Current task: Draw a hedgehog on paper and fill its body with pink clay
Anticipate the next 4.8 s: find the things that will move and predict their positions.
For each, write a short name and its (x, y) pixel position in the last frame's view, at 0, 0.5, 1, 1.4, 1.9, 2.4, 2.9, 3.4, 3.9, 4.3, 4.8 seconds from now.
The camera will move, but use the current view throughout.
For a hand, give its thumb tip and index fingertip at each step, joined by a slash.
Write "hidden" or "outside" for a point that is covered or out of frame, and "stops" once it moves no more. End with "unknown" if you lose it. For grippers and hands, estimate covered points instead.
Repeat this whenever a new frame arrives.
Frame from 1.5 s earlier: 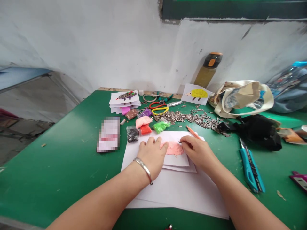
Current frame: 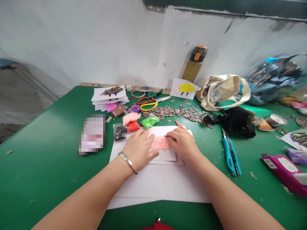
small thin dark sculpting tool: (166, 136) (167, 138) (169, 139) (169, 140) (171, 141) (171, 141) (167, 151) (170, 150) (164, 151) (164, 149) hidden
right hand: (171, 136)/(165, 138) (173, 138)/(169, 142) (175, 139)/(174, 144) (174, 141)/(175, 145) (176, 141)/(177, 146) (176, 142)/(178, 147) (171, 148)/(173, 156) (173, 147)/(176, 154) (170, 149)/(172, 154) (170, 148)/(171, 154) (168, 151)/(166, 155)

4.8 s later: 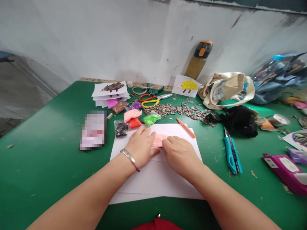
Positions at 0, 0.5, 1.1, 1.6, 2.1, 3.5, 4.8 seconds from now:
small thin dark sculpting tool: hidden hidden hidden hidden (173, 141) (166, 147) (174, 137)
left hand: (159, 149)/(156, 137) (160, 150)/(157, 138) (157, 152)/(156, 137) (155, 152)/(156, 136) (159, 156)/(155, 136) (159, 157)/(158, 135) (162, 156)/(159, 133)
right hand: (169, 148)/(167, 152) (165, 148)/(163, 151) (163, 149)/(159, 149) (161, 148)/(157, 147) (177, 138)/(177, 146) (170, 145)/(172, 150) (181, 136)/(176, 140)

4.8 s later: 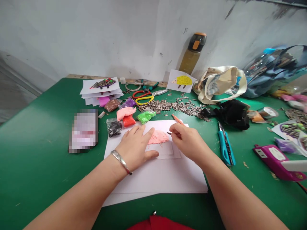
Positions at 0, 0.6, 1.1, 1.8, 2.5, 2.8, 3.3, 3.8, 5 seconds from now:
small thin dark sculpting tool: (169, 134) (167, 139) (166, 140) (166, 139) (166, 140) (170, 139) (169, 138) (168, 133) (169, 135)
left hand: (157, 153)/(154, 130) (160, 157)/(163, 139) (160, 158)/(164, 139) (160, 160)/(164, 139) (160, 160)/(165, 138) (161, 160)/(165, 139) stops
right hand: (177, 132)/(171, 137) (171, 137)/(167, 141) (169, 138)/(167, 142) (171, 136)/(168, 141) (171, 138)/(167, 142) (174, 136)/(170, 142) (174, 135)/(169, 141) (173, 132)/(170, 139) (174, 134)/(174, 142)

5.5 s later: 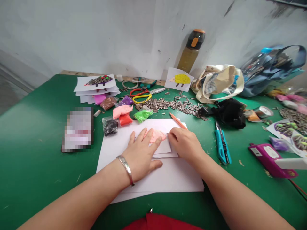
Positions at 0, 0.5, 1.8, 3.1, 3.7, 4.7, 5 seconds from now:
right hand: (171, 133)/(173, 141) (168, 133)/(168, 138) (170, 134)/(169, 140) (167, 131)/(167, 137) (167, 133)/(167, 138) (171, 132)/(166, 135) (167, 132)/(163, 136)

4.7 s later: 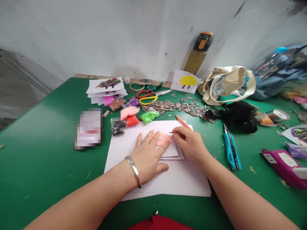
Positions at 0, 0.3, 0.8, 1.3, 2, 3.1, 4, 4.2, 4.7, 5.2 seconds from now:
small thin dark sculpting tool: (171, 133) (169, 133) (168, 135) (169, 135) (171, 135) (168, 134) (162, 136) stops
right hand: (177, 133)/(173, 136) (173, 134)/(170, 137) (173, 135)/(169, 139) (175, 134)/(170, 140) (176, 134)/(171, 139) (173, 134)/(170, 137) (167, 134)/(163, 136) (167, 136)/(163, 138) (167, 135)/(164, 139) (167, 136)/(164, 140)

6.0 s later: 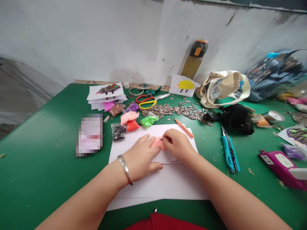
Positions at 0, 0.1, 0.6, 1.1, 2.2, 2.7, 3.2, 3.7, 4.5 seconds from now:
small thin dark sculpting tool: (161, 139) (161, 139) (161, 139) (161, 140) (163, 139) (162, 137) (161, 138) (160, 140) (165, 134)
left hand: (161, 167)/(160, 153) (162, 167)/(161, 153) (162, 167)/(161, 155) (162, 167)/(161, 153) (162, 164)/(162, 152) (162, 162)/(162, 148) (163, 161)/(160, 150) (162, 162)/(161, 150) (166, 163)/(162, 146)

